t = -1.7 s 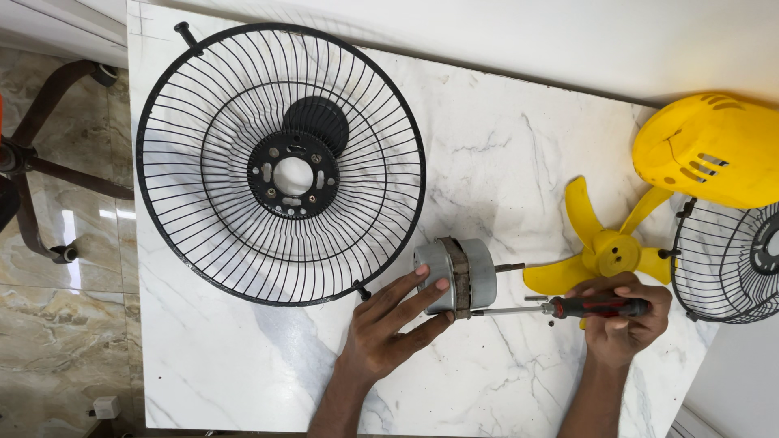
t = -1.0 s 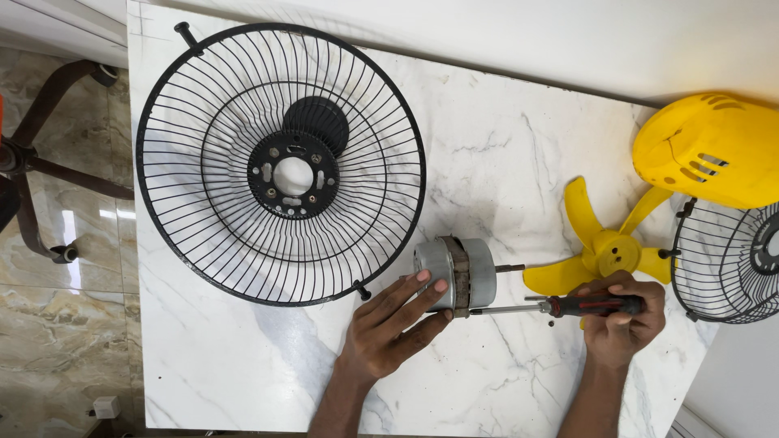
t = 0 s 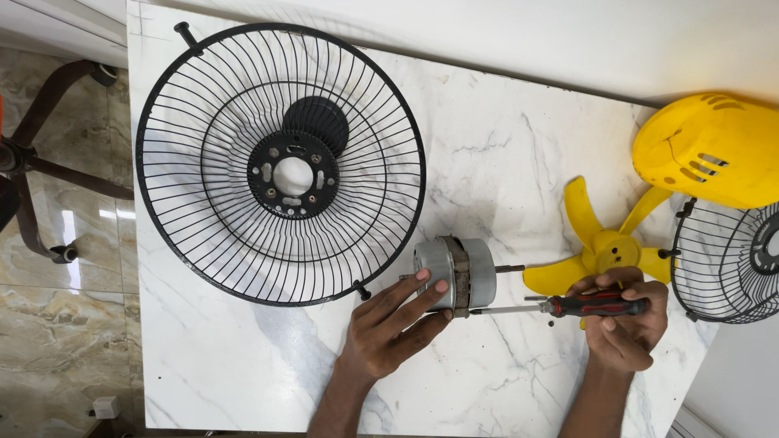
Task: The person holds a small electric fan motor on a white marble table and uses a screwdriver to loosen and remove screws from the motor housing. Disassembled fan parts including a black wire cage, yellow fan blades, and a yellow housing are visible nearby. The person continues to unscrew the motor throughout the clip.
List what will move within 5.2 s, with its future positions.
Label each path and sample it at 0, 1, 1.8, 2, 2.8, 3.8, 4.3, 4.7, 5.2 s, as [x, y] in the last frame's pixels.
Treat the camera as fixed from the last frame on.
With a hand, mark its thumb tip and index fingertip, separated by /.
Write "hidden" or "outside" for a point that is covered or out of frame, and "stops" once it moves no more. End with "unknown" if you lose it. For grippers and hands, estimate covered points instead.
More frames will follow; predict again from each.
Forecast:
right hand: [613, 323]/[625, 295] [623, 320]/[617, 286] [635, 320]/[610, 297] [619, 314]/[617, 297] [615, 319]/[627, 292] [619, 320]/[623, 289] [613, 317]/[616, 291] [628, 326]/[613, 291] [626, 323]/[616, 291]

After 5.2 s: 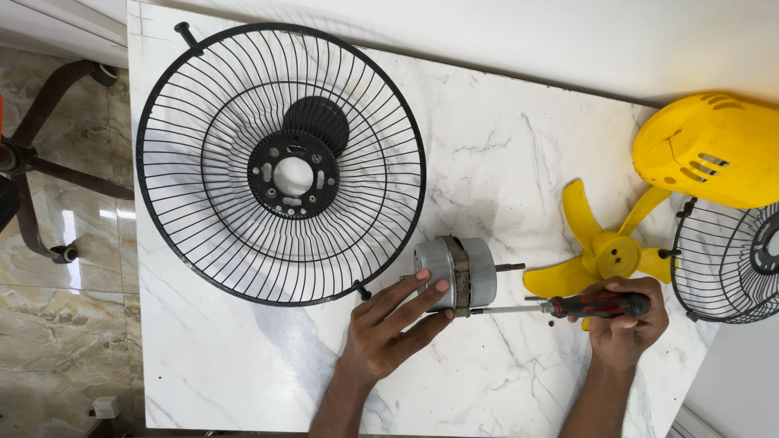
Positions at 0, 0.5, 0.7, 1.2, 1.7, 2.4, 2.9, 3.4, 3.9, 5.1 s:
right hand: [626, 323]/[616, 291] [606, 314]/[619, 290] [621, 321]/[619, 286] [638, 335]/[640, 299] [614, 320]/[627, 295] [621, 318]/[617, 287] [620, 317]/[611, 288] [617, 325]/[624, 293] [615, 313]/[615, 281] [610, 319]/[616, 290]

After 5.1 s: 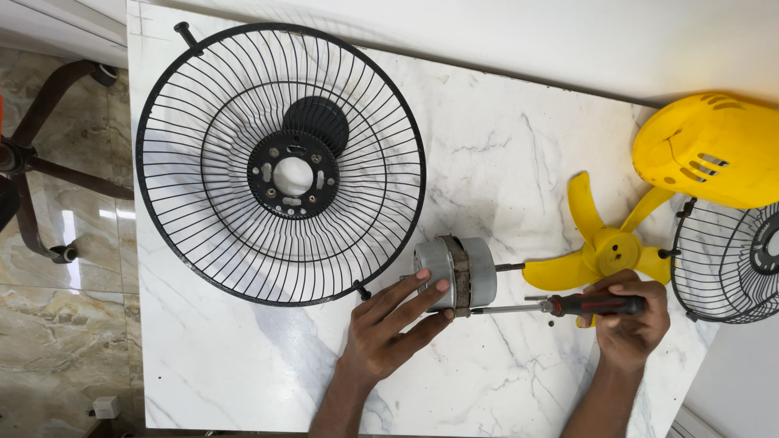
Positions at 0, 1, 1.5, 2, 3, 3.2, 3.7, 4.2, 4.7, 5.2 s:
right hand: [611, 319]/[616, 290] [614, 320]/[620, 289] [633, 322]/[620, 286] [606, 316]/[616, 288] [631, 322]/[623, 297] [633, 311]/[611, 287] [623, 323]/[623, 293] [629, 318]/[622, 288] [623, 316]/[622, 292] [629, 325]/[631, 298]

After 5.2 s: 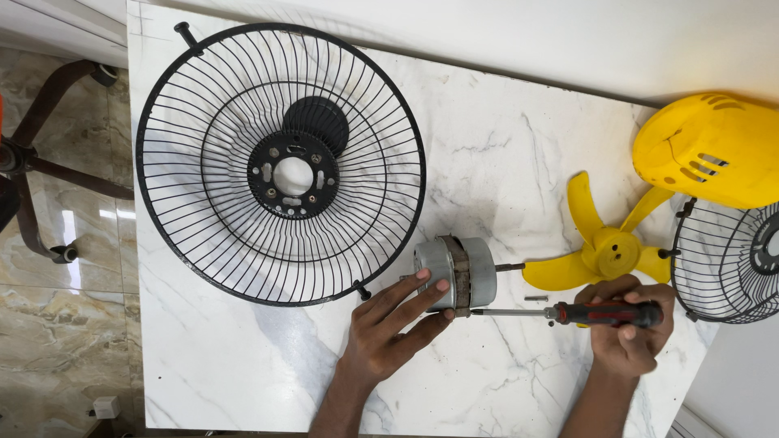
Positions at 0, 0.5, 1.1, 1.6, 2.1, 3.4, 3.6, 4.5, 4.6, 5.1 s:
right hand: [629, 326]/[631, 299] [628, 323]/[627, 290] [622, 321]/[624, 294] [629, 323]/[625, 290] [630, 316]/[632, 292] [637, 328]/[630, 302] [629, 322]/[630, 302] [629, 322]/[632, 298] [633, 321]/[630, 298] [616, 315]/[622, 293]

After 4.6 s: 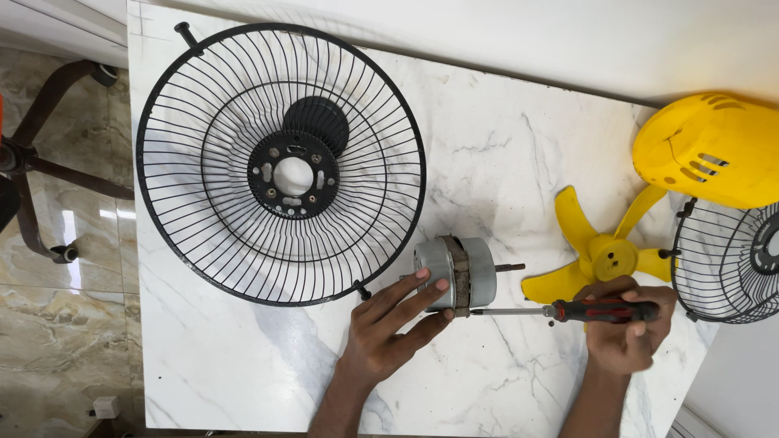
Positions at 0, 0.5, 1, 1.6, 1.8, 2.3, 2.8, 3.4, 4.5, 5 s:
right hand: [633, 321]/[630, 297] [616, 315]/[622, 292] [615, 313]/[615, 293] [612, 322]/[626, 294] [615, 313]/[618, 289] [615, 319]/[620, 292] [617, 319]/[629, 295] [616, 312]/[616, 287] [614, 314]/[623, 287] [613, 316]/[622, 284]

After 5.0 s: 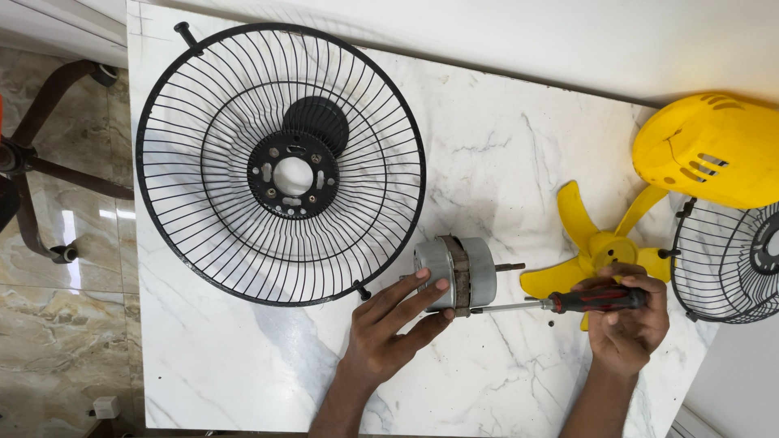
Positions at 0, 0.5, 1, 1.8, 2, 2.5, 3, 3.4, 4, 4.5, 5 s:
right hand: [614, 315]/[623, 283] [606, 319]/[622, 294] [612, 316]/[622, 295] [615, 318]/[621, 291] [613, 319]/[620, 289] [614, 315]/[622, 291] [616, 320]/[637, 298] [631, 318]/[628, 289] [612, 313]/[623, 289] [598, 309]/[616, 293] [604, 318]/[624, 290]

